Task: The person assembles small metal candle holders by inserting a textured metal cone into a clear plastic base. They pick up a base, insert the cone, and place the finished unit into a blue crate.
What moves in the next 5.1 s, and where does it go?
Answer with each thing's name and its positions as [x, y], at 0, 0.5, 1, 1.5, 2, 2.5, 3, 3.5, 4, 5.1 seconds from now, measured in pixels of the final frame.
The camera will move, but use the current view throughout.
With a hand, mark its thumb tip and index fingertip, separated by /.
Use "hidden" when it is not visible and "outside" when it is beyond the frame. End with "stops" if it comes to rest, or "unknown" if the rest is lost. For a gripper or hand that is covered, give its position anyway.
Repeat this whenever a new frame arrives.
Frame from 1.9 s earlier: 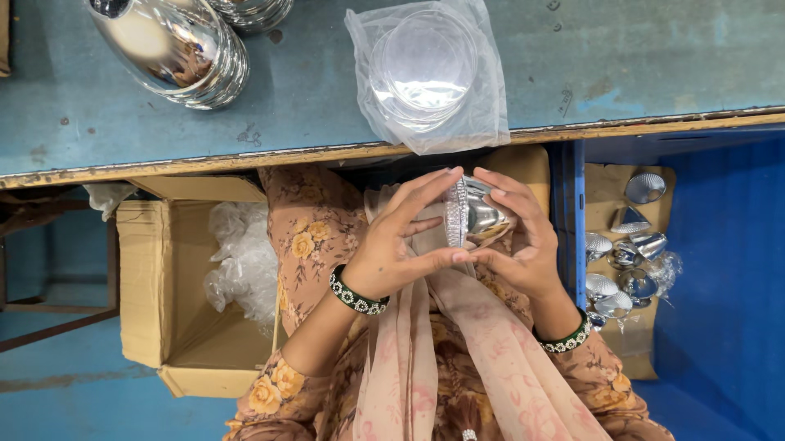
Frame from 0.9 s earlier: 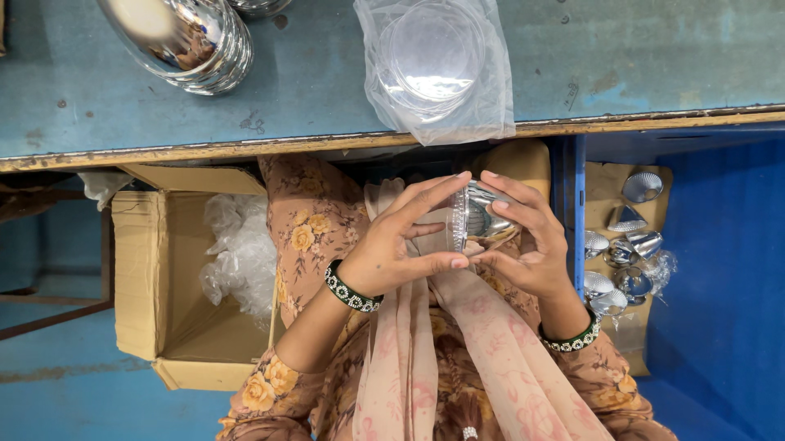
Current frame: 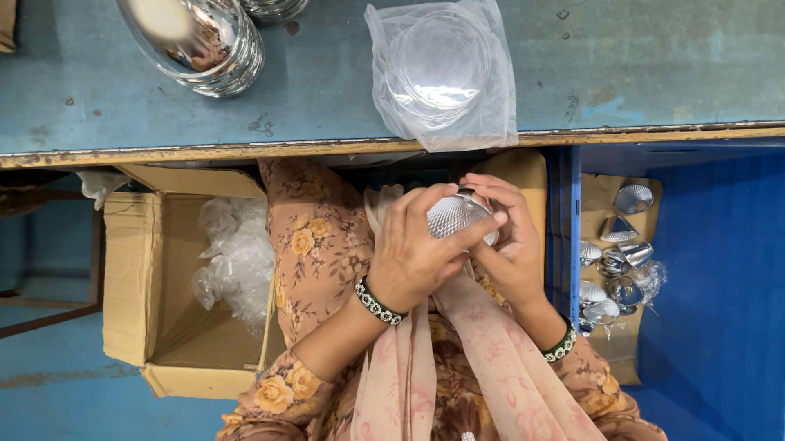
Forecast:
shiny textured metal cone: [462, 216] [472, 239] [472, 241] [466, 238] [480, 231] [469, 237] [446, 224] [446, 243] [442, 240] [455, 249]
clear plastic disc: [460, 220] [476, 249] [478, 253] [473, 256] [482, 244] [479, 254] [446, 232] [440, 246] [447, 257] [454, 264]
left hand: [459, 248]/[497, 215] [465, 260]/[460, 209] [468, 265]/[464, 211] [467, 271]/[455, 219] [471, 252]/[471, 217] [475, 269]/[479, 235] [439, 234]/[419, 200] [457, 271]/[441, 211] [460, 274]/[434, 211] [450, 278]/[439, 224]
right hand: [461, 234]/[478, 187] [485, 254]/[485, 222] [485, 253]/[487, 230] [494, 260]/[480, 238] [542, 215]/[516, 217] [482, 264]/[488, 236] [481, 232]/[481, 209] [462, 265]/[469, 253] [455, 260]/[463, 239] [473, 272]/[488, 235]

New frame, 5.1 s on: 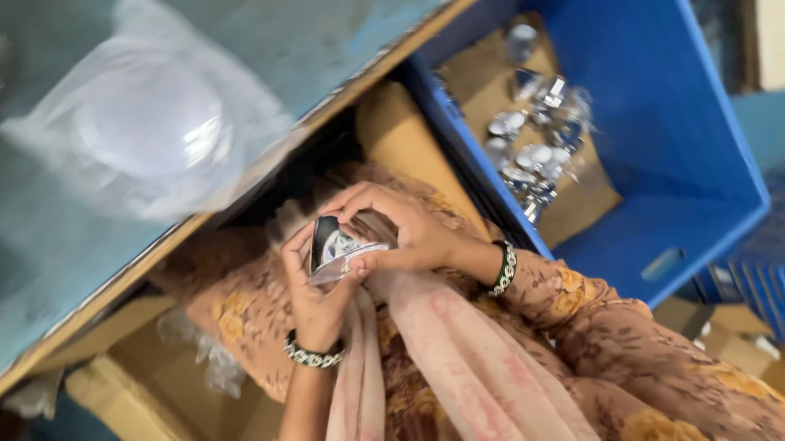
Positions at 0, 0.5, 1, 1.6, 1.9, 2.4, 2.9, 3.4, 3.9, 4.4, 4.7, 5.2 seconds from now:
shiny textured metal cone: [339, 247] [522, 138] [517, 169] [511, 169] hidden hidden hidden hidden hidden hidden hidden hidden
clear plastic disc: [347, 262] [517, 136] hidden hidden hidden hidden hidden hidden hidden hidden hidden hidden
shiny textured metal cone: outside outside outside outside outside outside [160, 251] [397, 175] [381, 203] [418, 155] [431, 140] [431, 133]
clear plastic disc: hidden hidden hidden hidden hidden hidden hidden hidden [132, 142] [266, 273] [359, 257] [364, 244]
left hand: [363, 268]/[318, 227] [417, 256]/[404, 223] [424, 247]/[412, 215] [427, 245]/[416, 212] [356, 219]/[346, 189] outside [55, 345]/[86, 273] [270, 246]/[201, 208] [210, 160]/[75, 83] [236, 331]/[205, 194] [336, 284]/[322, 228] [335, 274]/[327, 236]
right hand: [357, 267]/[350, 220] [534, 134]/[545, 129] [497, 178]/[524, 170] [506, 172]/[524, 160] [514, 129]/[512, 133] [516, 79]/[504, 102] [419, 174]/[415, 138] [415, 261]/[365, 153] [393, 273]/[373, 170] [497, 187]/[381, 136] [531, 121]/[377, 133] [527, 121]/[388, 133]

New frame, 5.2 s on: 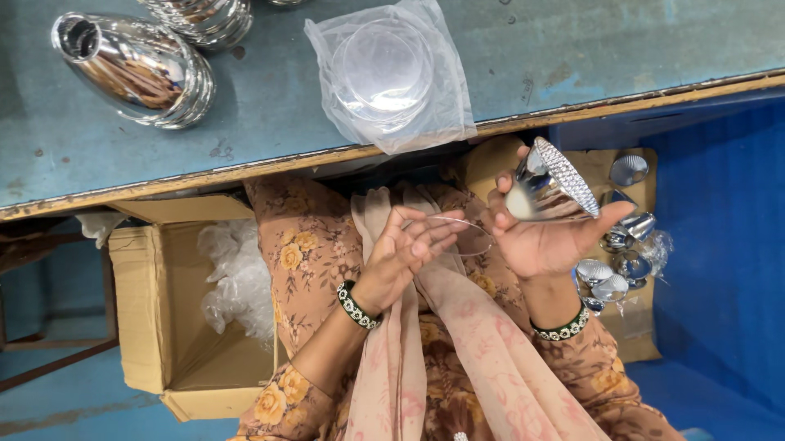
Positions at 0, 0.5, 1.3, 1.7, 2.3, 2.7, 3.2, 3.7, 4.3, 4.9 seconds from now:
shiny textured metal cone: [549, 185] [506, 173] [474, 229] [460, 232] [458, 234] [456, 234] [447, 222] [448, 223] [505, 167] [504, 164]
clear plastic disc: [456, 236] [476, 267] [441, 239] [439, 238] [440, 238] [439, 237] [446, 228] [454, 240] [498, 182] [495, 173]
left hand: [424, 246]/[427, 217] [473, 311]/[472, 242] [459, 289]/[437, 205] [458, 290]/[447, 210] [459, 287]/[448, 212] [459, 286]/[446, 209] [438, 250]/[466, 215] [442, 257]/[422, 192] [479, 212]/[454, 150] [464, 181]/[477, 152]
right hand: [640, 209]/[529, 164] [563, 194]/[492, 157] [504, 273]/[482, 186] [473, 281]/[466, 191] [470, 278]/[460, 198] [468, 274]/[459, 196] [441, 239]/[444, 183] [458, 257]/[458, 200] [539, 179]/[534, 160] [513, 149]/[507, 133]

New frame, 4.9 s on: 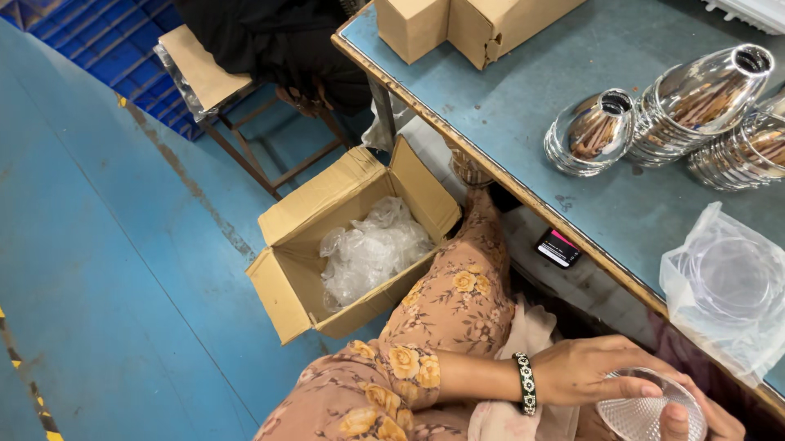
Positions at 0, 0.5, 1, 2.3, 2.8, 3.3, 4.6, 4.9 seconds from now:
shiny textured metal cone: [650, 407] [589, 395] [612, 392] outside outside hidden hidden hidden
clear plastic disc: [650, 408] [587, 400] [608, 405] hidden hidden hidden hidden hidden
shiny textured metal cone: [595, 127] [595, 127] [595, 127] [595, 127] [595, 127] [595, 127] outside outside
left hand: [648, 394]/[666, 384] [587, 395]/[601, 373] [593, 408]/[611, 379] outside outside [617, 300]/[625, 283] [546, 407]/[557, 415] [618, 357]/[632, 316]
right hand: [671, 404]/[662, 386] [606, 401]/[615, 390] [613, 412]/[631, 383] outside outside outside outside outside/[689, 440]

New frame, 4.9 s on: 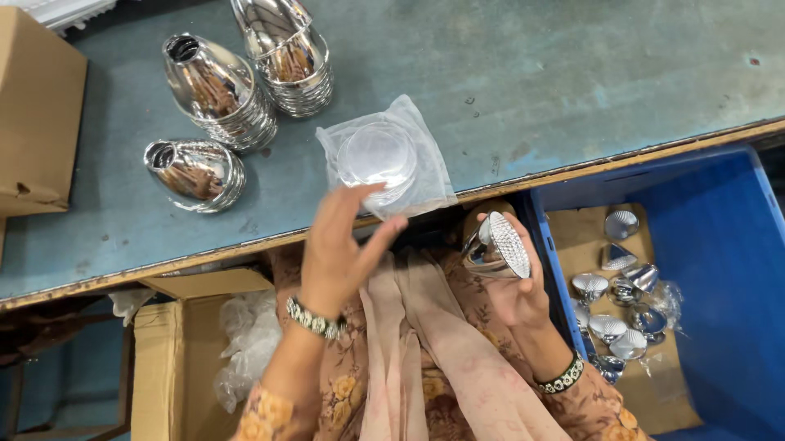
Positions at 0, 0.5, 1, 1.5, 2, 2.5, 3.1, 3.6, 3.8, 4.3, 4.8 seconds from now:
shiny textured metal cone: [498, 247] [481, 264] [465, 273] [459, 267] [452, 269] [489, 247] [468, 252] [444, 271] stops
clear plastic disc: hidden [362, 155] [343, 129] [396, 284] [390, 274] [419, 299] [400, 282] [415, 272] stops
left hand: [398, 226]/[378, 188] [390, 185]/[358, 117] [381, 164]/[332, 90] [423, 317]/[400, 244] [411, 299]/[376, 232] [433, 321]/[428, 275] [413, 316]/[393, 244] [433, 312]/[419, 246] [434, 314]/[416, 246] stops
right hand: [526, 285]/[502, 215] [532, 286]/[462, 230] [519, 279]/[462, 256] [500, 287]/[462, 236] [478, 285]/[448, 234] [554, 239]/[468, 235] [523, 262]/[470, 248] [462, 282]/[447, 234] [452, 292]/[448, 234] [447, 293]/[444, 236] [440, 299]/[447, 238]

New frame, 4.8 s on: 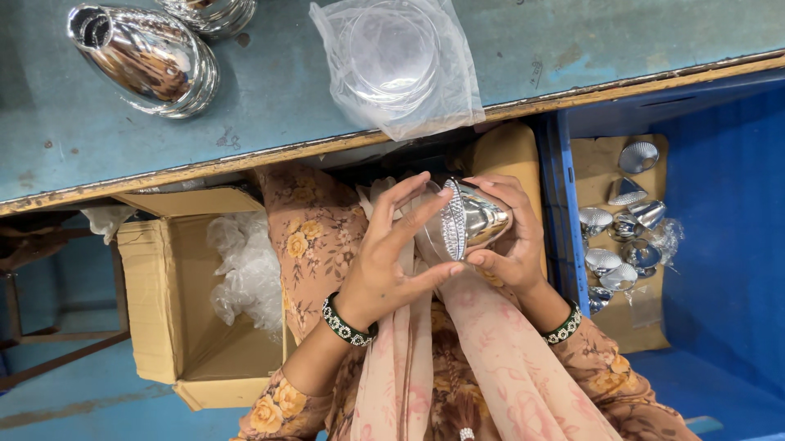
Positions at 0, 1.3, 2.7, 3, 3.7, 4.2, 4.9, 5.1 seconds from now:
shiny textured metal cone: [472, 219] [466, 223] [451, 229] [451, 230] [456, 231] [475, 214] [454, 255] [452, 257]
clear plastic disc: [443, 224] [444, 227] [453, 238] [457, 245] [463, 254] [478, 224] [456, 262] [454, 264]
left hand: [458, 272]/[446, 195] [460, 276]/[451, 199] [443, 252]/[427, 193] [445, 257]/[437, 202] [450, 262]/[449, 207] [463, 243]/[446, 190] [447, 257]/[454, 223] [447, 262]/[450, 229]
right hand: [470, 259]/[485, 185] [470, 248]/[469, 187] [460, 242]/[460, 197] [470, 262]/[466, 214] [461, 268]/[465, 246] [525, 208]/[507, 197] [461, 255]/[468, 229] [459, 259]/[464, 234]

